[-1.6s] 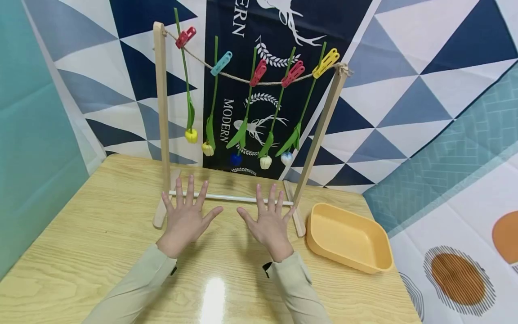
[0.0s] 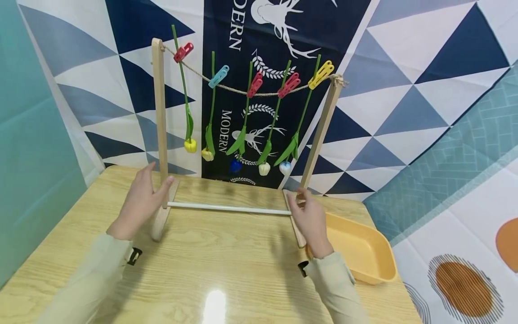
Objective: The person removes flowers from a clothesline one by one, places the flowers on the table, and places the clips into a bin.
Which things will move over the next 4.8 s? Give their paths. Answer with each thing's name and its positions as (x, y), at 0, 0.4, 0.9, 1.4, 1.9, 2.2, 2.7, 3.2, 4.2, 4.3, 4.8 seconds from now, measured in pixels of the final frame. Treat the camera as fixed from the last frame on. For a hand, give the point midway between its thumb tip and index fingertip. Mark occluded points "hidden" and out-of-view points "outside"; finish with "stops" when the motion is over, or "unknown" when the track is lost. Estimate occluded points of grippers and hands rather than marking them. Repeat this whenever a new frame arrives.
dark blue tulip: (245, 121) (245, 121) (245, 121) (246, 124) (251, 118) (248, 117) (246, 124) (237, 147) stops
left hand: (171, 169) (164, 152) (172, 159) (175, 162) (173, 165) (170, 166) (170, 167) (169, 165) (183, 135) (185, 128) (191, 96)
right hand: (300, 190) (320, 167) (315, 168) (316, 174) (319, 178) (319, 178) (316, 181) (318, 179) (287, 172) (280, 165) (236, 89)

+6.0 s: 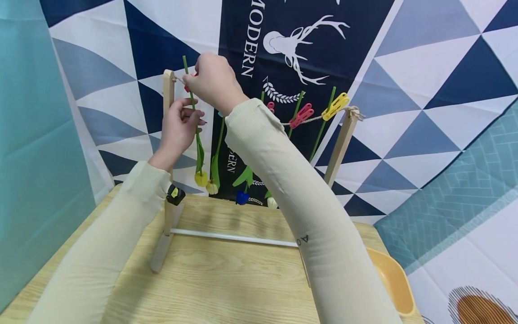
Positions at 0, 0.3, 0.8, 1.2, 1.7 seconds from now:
bright yellow tulip: (197, 130) (196, 131) (195, 130) (194, 133) (196, 147)
red clothespin: (189, 86) (189, 86) (191, 82) (201, 69) (227, 82)
left hand: (207, 105) (206, 106) (207, 103) (207, 108) (213, 122)
right hand: (201, 82) (202, 78) (204, 77) (214, 62) (241, 76)

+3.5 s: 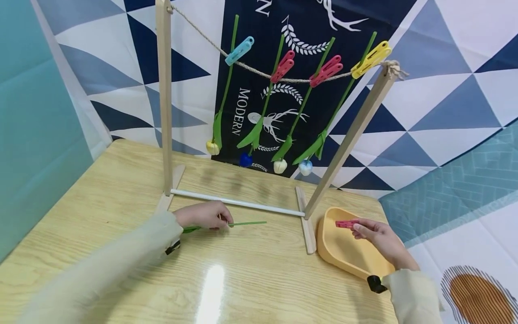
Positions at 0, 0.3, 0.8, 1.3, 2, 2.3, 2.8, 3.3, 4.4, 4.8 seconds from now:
bright yellow tulip: (202, 227) (202, 231) (202, 233) (200, 235) (199, 237) (199, 237) (202, 242) stops
red clothespin: (347, 224) (338, 231) (332, 237) (331, 237) (330, 239) (332, 244) stops
left hand: (238, 227) (239, 233) (240, 233) (240, 234) (240, 235) (240, 236) (235, 222) (227, 169) (233, 89) (238, 81)
right hand: (361, 223) (353, 231) (341, 237) (339, 238) (339, 239) (347, 226) (342, 206) (319, 186) (257, 37) (258, 39)

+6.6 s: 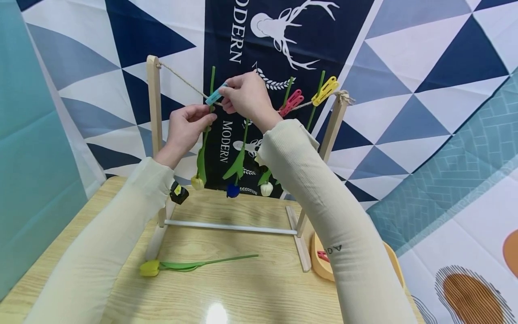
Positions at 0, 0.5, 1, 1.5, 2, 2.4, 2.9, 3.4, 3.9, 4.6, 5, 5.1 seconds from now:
pale yellow tulip: (206, 133) (202, 134) (200, 138) (203, 153) (193, 189) (197, 204) (196, 222) (197, 236) (196, 245) (194, 249) stops
light blue clothespin: (215, 95) (217, 92) (218, 84) (239, 95) (290, 138) (315, 182) (329, 221) (329, 236) (328, 244) (323, 251) (323, 255) (323, 256)
left hand: (222, 111) (220, 114) (217, 119) (225, 140) (233, 174) (233, 197) (232, 221) (231, 236) (231, 245) (231, 252) stops
right hand: (228, 90) (230, 86) (231, 80) (254, 94) (304, 137) (330, 183) (344, 222) (346, 237) (344, 243) (338, 251) (333, 258) (333, 260)

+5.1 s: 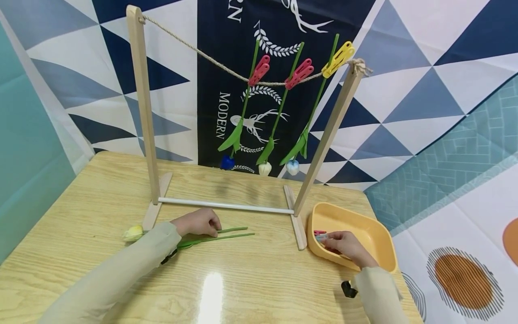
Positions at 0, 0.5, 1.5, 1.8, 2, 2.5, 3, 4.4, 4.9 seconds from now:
left hand: (228, 233) (227, 234) (227, 232) (227, 218) (229, 205) (228, 152) (236, 120) (260, 101) (261, 100)
right hand: (331, 242) (332, 241) (332, 228) (328, 214) (324, 209) (314, 185) (302, 146) (268, 63) (268, 68)

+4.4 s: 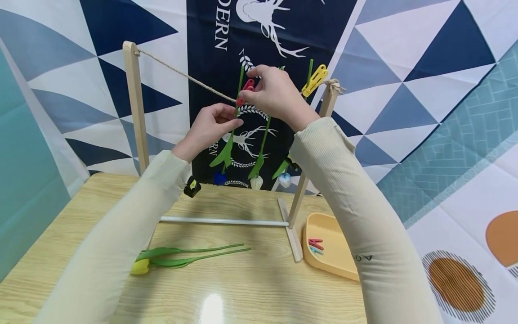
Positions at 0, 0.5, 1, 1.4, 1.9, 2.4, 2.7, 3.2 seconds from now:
dark blue tulip: (232, 131) (232, 133) (231, 134) (230, 135) (229, 135) (225, 134) (222, 137) (217, 146)
red clothespin: (246, 91) (245, 92) (245, 93) (245, 94) (244, 96) (244, 97) (248, 89) (256, 77)
left hand: (248, 118) (248, 117) (249, 119) (246, 120) (244, 120) (243, 120) (238, 124) (234, 133)
right hand: (252, 84) (252, 89) (252, 92) (253, 95) (253, 97) (253, 95) (257, 85) (264, 74)

